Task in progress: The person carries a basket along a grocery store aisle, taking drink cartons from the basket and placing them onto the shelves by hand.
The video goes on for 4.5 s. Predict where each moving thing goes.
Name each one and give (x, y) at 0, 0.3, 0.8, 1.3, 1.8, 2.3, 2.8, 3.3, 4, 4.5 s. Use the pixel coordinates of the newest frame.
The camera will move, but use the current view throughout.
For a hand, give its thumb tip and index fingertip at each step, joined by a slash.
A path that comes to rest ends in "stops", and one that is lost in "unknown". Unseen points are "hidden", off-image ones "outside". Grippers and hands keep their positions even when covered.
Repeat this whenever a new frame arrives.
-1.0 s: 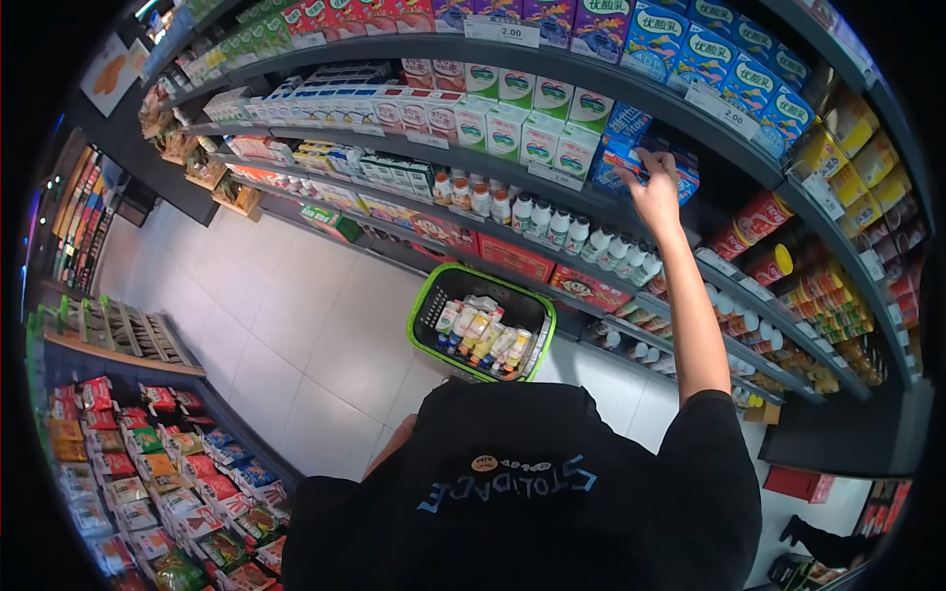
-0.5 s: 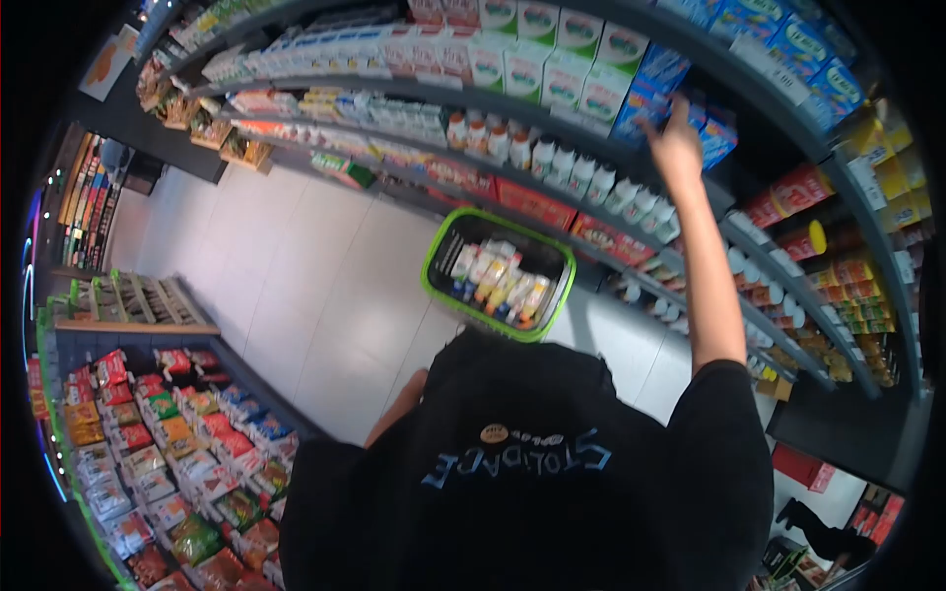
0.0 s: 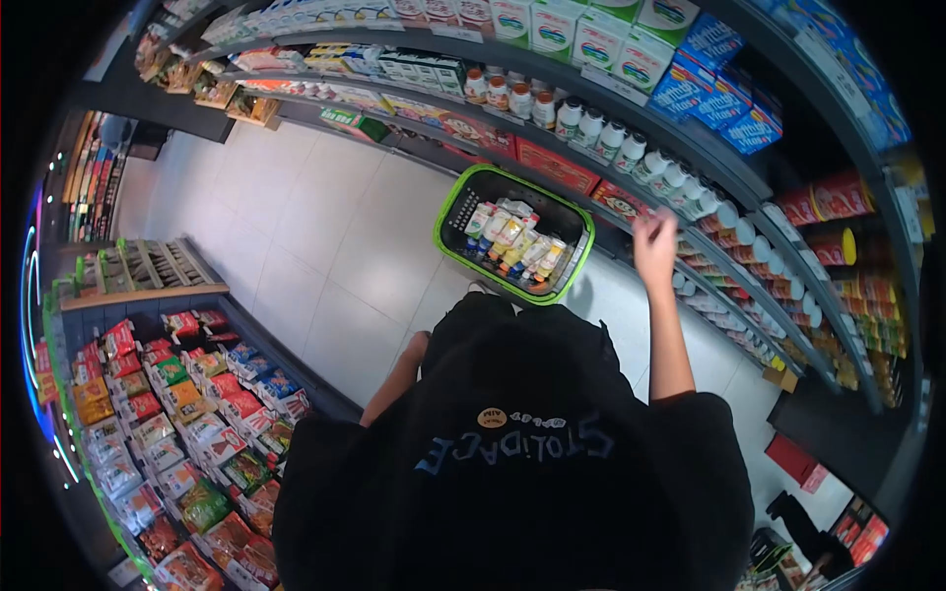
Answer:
left hand: (438, 337)/(432, 341) (462, 254)/(480, 280) outside outside unknown
right hand: (637, 223)/(656, 212) (608, 345)/(612, 352) (610, 322)/(612, 329) (611, 331)/(613, 338) (611, 336)/(612, 345) (580, 332)/(580, 341) (541, 354)/(546, 362) (506, 321)/(515, 332) (503, 271)/(512, 276) (504, 271)/(511, 275)

